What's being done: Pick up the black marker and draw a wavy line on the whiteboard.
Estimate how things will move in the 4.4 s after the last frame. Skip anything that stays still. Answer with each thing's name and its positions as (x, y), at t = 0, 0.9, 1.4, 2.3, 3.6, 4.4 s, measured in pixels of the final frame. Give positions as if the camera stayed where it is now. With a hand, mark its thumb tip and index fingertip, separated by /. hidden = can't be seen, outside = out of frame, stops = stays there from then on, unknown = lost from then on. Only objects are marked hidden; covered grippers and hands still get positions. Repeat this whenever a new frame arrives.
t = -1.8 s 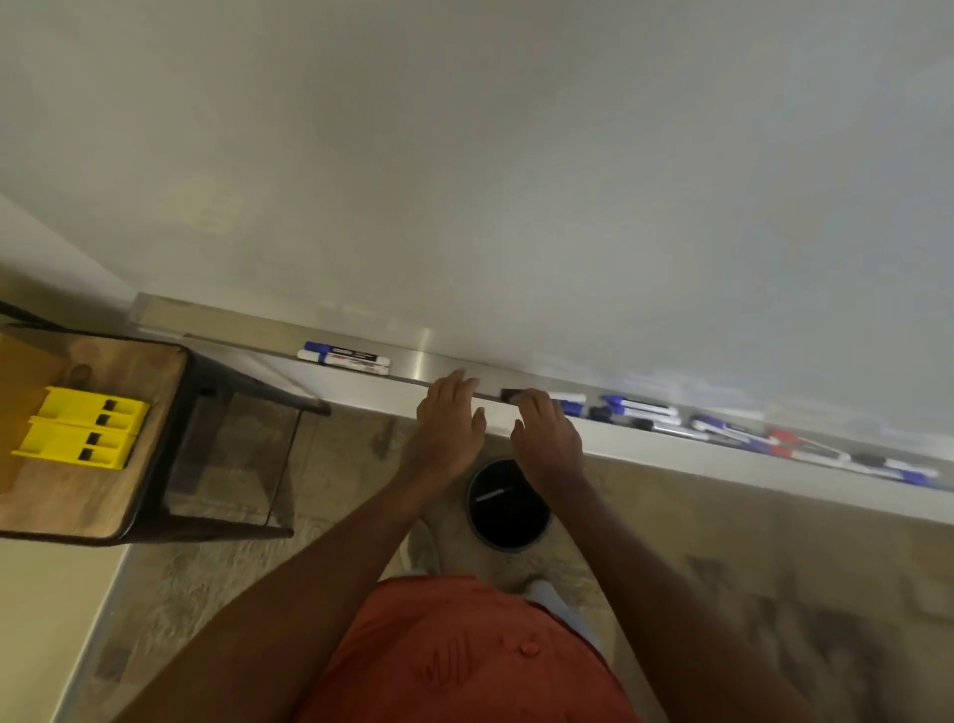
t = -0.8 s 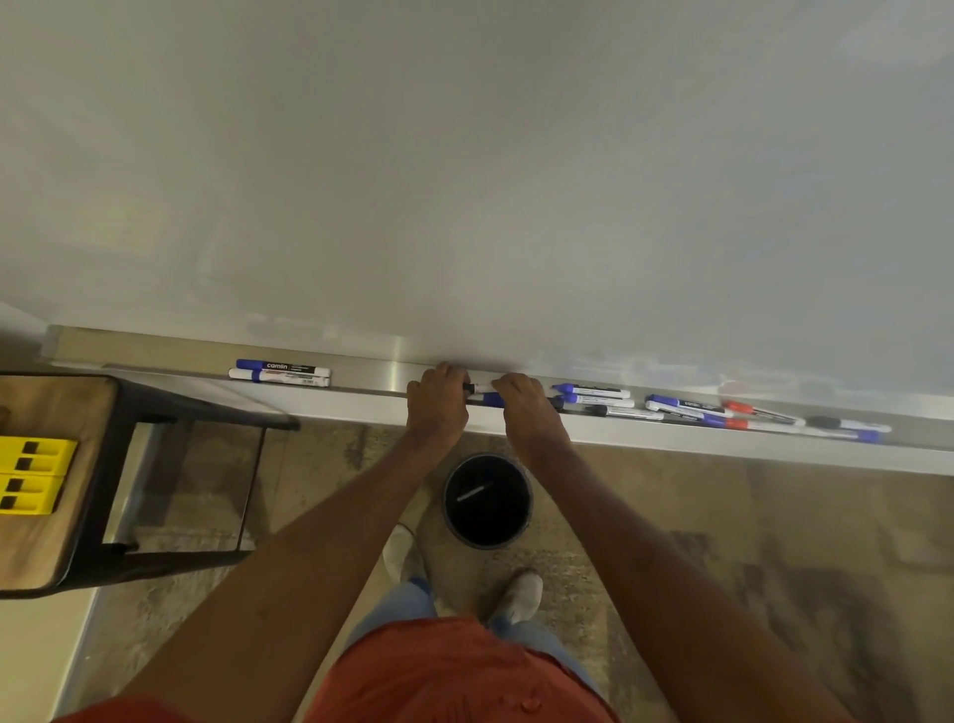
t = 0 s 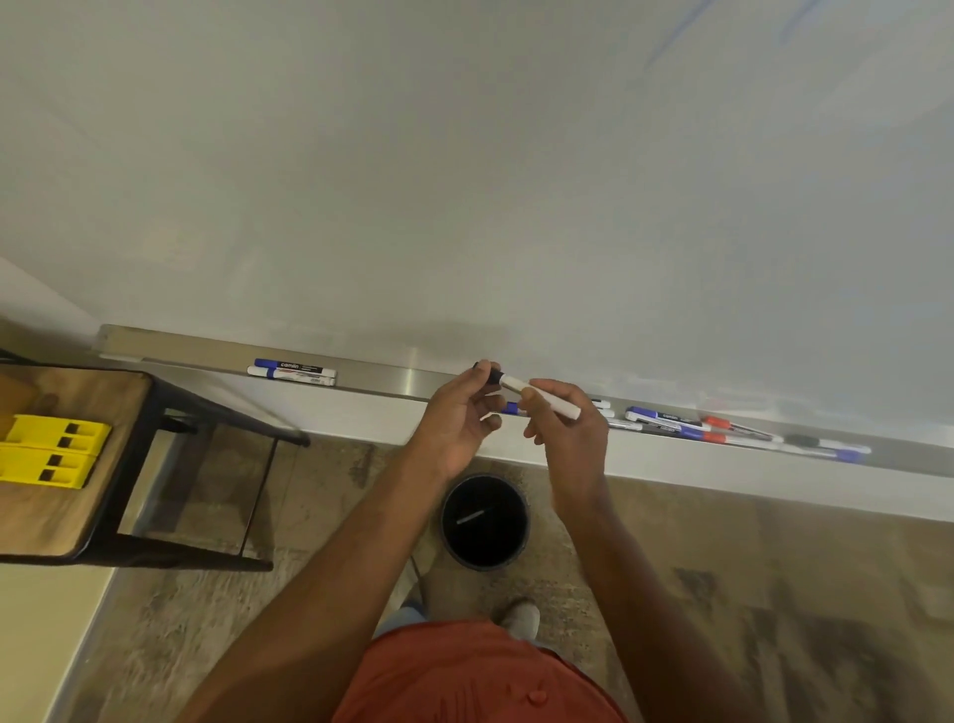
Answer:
black marker with plain white barrel: (538, 395) (704, 520) (764, 544) outside hidden (881, 163)
black marker cap: (492, 374) (661, 435) (706, 430) hidden outside outside
left hand: (491, 366)/(503, 377) (659, 395)/(700, 444) (704, 390)/(766, 438) unknown
right hand: (534, 392)/(533, 384) (662, 476)/(688, 457) (729, 487)/(749, 478) unknown

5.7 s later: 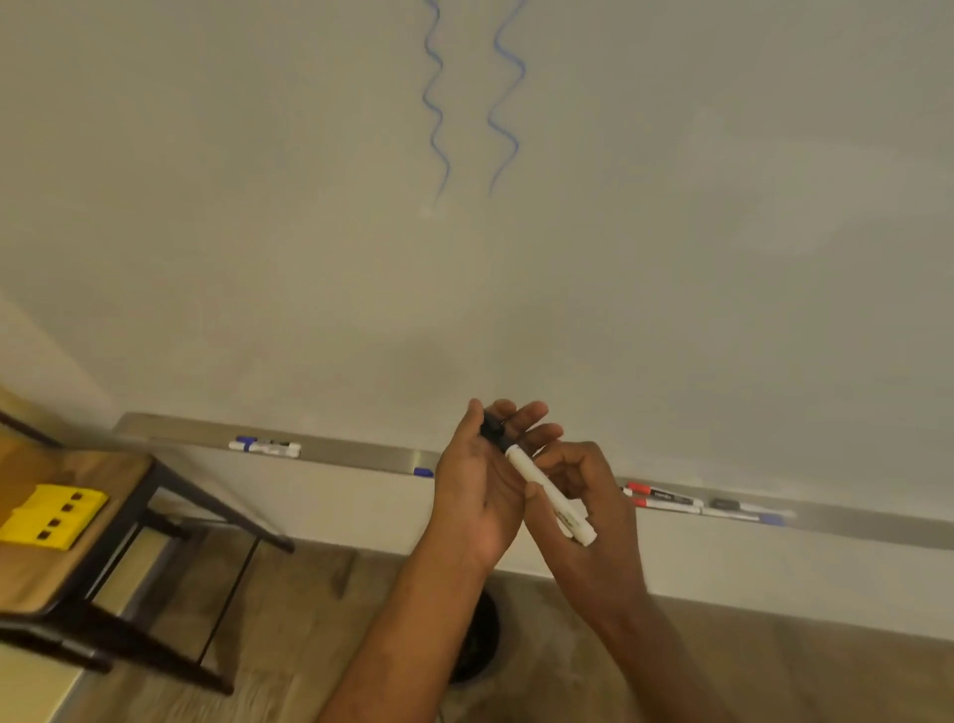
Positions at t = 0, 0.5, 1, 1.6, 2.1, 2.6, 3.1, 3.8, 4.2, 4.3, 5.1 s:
black marker with plain white barrel: (546, 487) (526, 519) (516, 546) (482, 614) (471, 614) (442, 611) stops
black marker cap: (492, 428) (488, 489) (484, 520) (447, 588) (436, 594) hidden hidden hidden hidden hidden hidden
black marker with printed white barrel: (533, 488) (533, 488) (533, 488) (533, 488) (533, 488) (533, 488) (533, 488) (533, 488) (532, 488) (531, 489) (527, 461)
black marker cap: (472, 479) (472, 479) (472, 479) (472, 479) (472, 479) (472, 479) (472, 479) (472, 479) (474, 480) (473, 479) (470, 443)
left hand: (488, 404)/(522, 415) (474, 464)/(499, 472) (474, 500)/(493, 506) (438, 572)/(448, 570) (423, 593)/(427, 610) (427, 598)/(427, 595) (465, 500)/(464, 486) (470, 487)/(469, 475) (472, 484)/(469, 475) (471, 484)/(468, 474) (467, 447)/(471, 440)
right hand: (528, 486)/(535, 466) (530, 538)/(530, 513) (521, 555)/(517, 539) (490, 614)/(480, 602) (477, 606)/(471, 608) (468, 607)/(472, 604) (519, 508)/(526, 499) (531, 500)/(532, 483) (534, 496)/(533, 485) (534, 494)/(534, 486) (525, 462)/(528, 455)

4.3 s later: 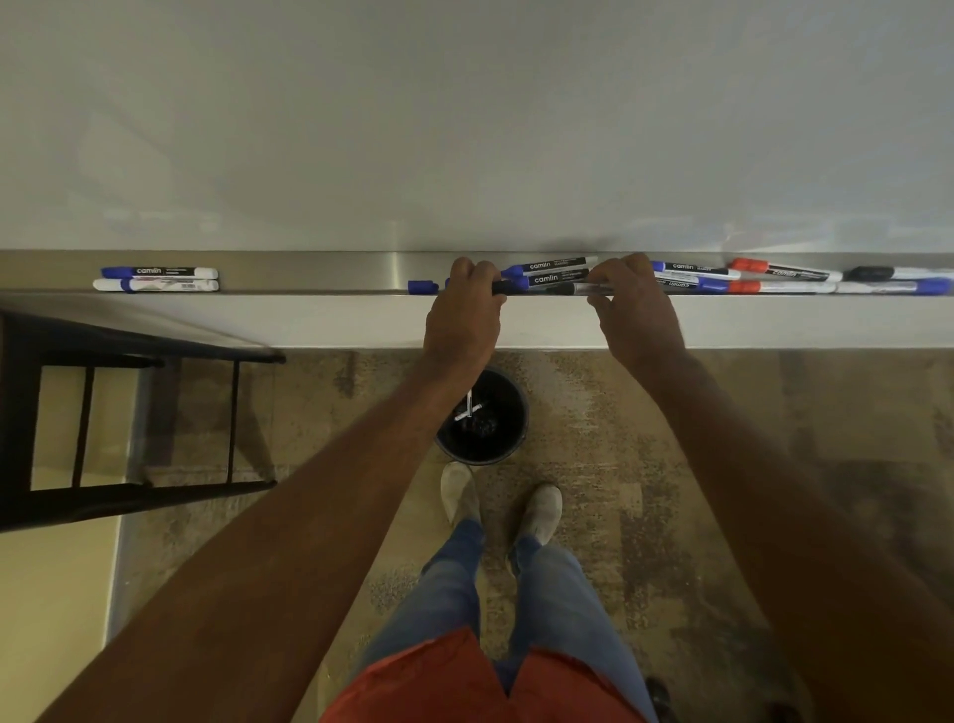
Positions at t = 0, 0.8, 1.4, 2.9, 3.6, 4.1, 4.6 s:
black marker with printed white barrel: (590, 288) (619, 262) hidden hidden hidden hidden hidden
black marker cap: (502, 286) (514, 245) hidden hidden hidden hidden hidden
left hand: (501, 296)/(493, 280) (510, 254)/(514, 239) unknown
right hand: (597, 296)/(594, 283) (617, 266)/(617, 250) unknown

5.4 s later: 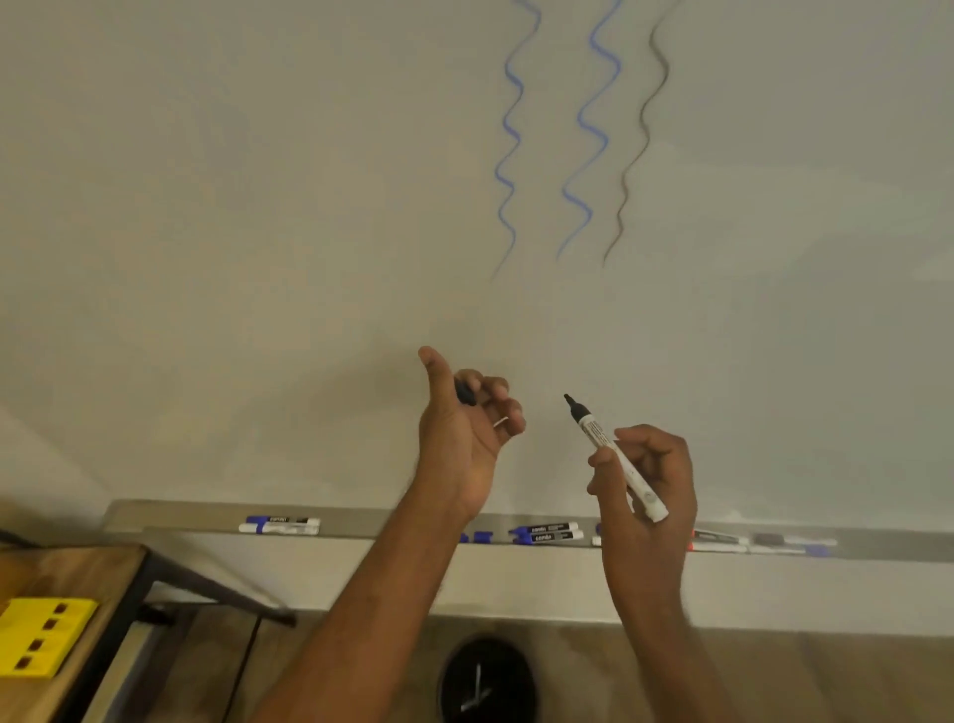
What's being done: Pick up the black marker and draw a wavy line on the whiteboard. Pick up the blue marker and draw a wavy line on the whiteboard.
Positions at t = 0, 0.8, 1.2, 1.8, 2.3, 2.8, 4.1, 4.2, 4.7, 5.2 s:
black marker with printed white barrel: (617, 459) (625, 556) (644, 566) (628, 618) (629, 629) (500, 584) (287, 519) stops
black marker cap: (465, 392) (535, 476) (576, 505) (586, 582) (593, 590) (470, 556) (262, 514) stops
left hand: (428, 347)/(482, 390) (525, 439)/(560, 472) (566, 461)/(592, 491) (558, 546)/(610, 563) (560, 548)/(619, 577) (444, 525)/(479, 541) (266, 516)/(253, 505) (273, 522)/(264, 509) (274, 526)/(270, 507) (321, 538)/(312, 520)
right hand: (610, 454)/(621, 437) (613, 554)/(615, 530) (635, 565)/(635, 537) (637, 639)/(624, 608) (639, 633)/(625, 625) (512, 585)/(503, 587) (313, 520)/(296, 517) (311, 522)/(296, 520) (316, 534)/(305, 520) (361, 544)/(350, 537)

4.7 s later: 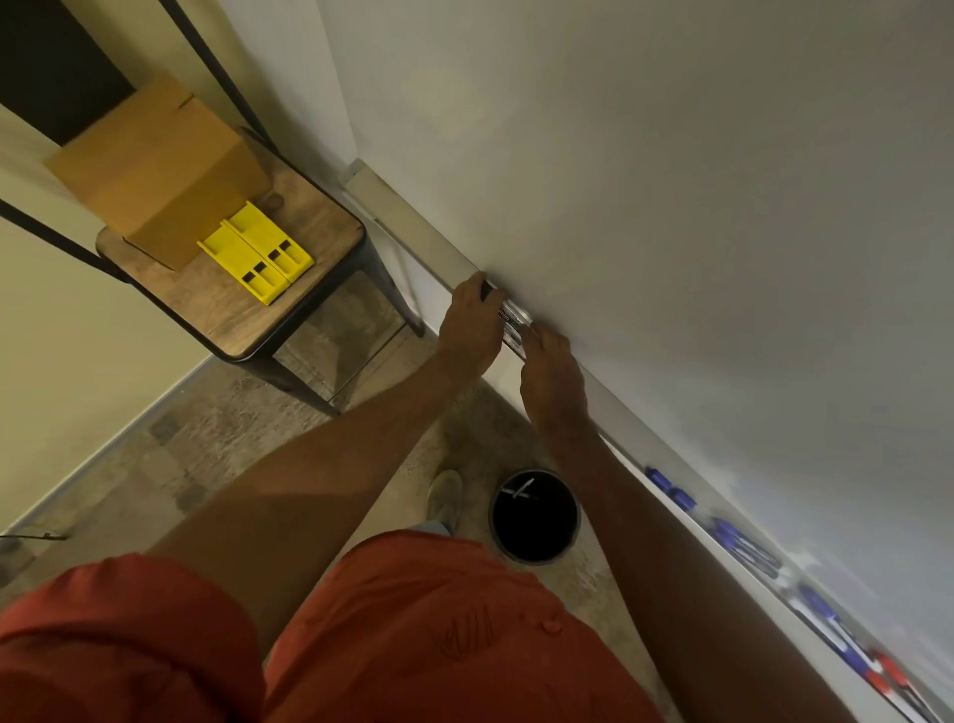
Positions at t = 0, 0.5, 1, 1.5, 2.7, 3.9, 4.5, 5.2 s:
blue marker with white barrel: (747, 556) (747, 556) (747, 556) (747, 556) (754, 573) outside hidden hidden
blue marker cap: (681, 499) (681, 499) (681, 499) (681, 499) (702, 519) outside hidden hidden
left hand: (496, 320)/(502, 293) (537, 375)/(538, 348) (631, 495)/(640, 470) (686, 520)/(696, 507) (698, 527)/(705, 526) unknown
right hand: (537, 370)/(530, 339) (574, 418)/(566, 399) (676, 532)/(678, 509) (766, 603)/(774, 584) (771, 596)/(769, 578) outside unknown

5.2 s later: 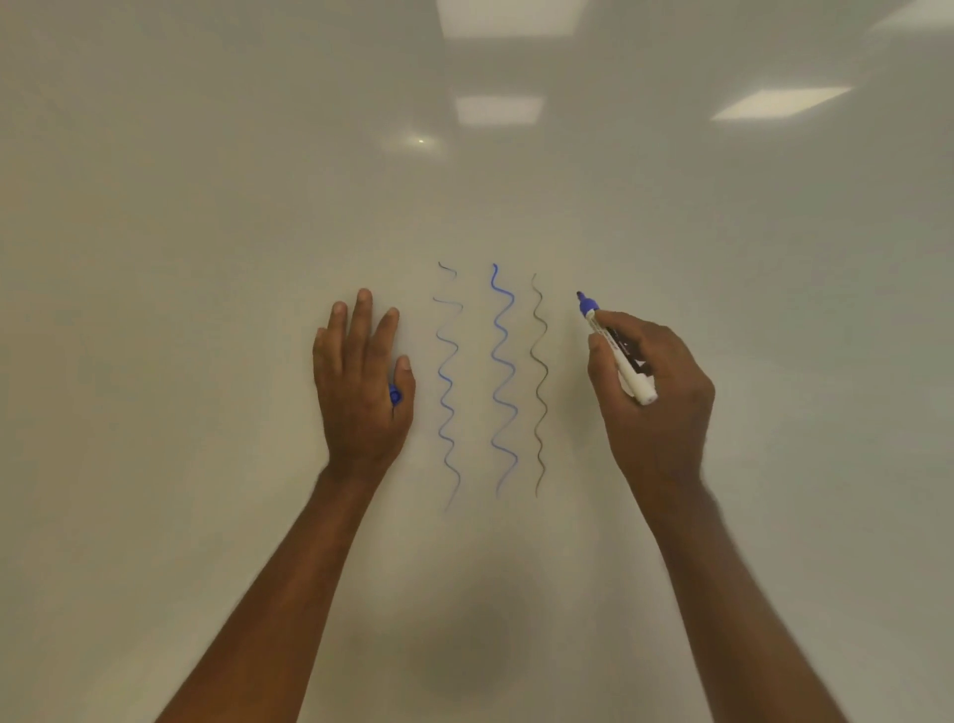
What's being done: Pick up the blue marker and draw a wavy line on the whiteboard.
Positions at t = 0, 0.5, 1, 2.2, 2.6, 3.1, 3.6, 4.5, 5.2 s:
blue marker with white barrel: (617, 350) (607, 363) (602, 462) outside outside outside outside outside outside
blue marker cap: (395, 395) (401, 400) (403, 404) (403, 644) outside outside outside outside outside
left hand: (394, 356)/(387, 310) (396, 364)/(385, 315) (394, 367)/(385, 320) (429, 604)/(434, 641) (412, 715)/outside outside outside outside outside
right hand: (606, 343)/(607, 319) (596, 363)/(597, 336) (596, 464)/(593, 437) outside/(529, 695) outside outside outside outside outside

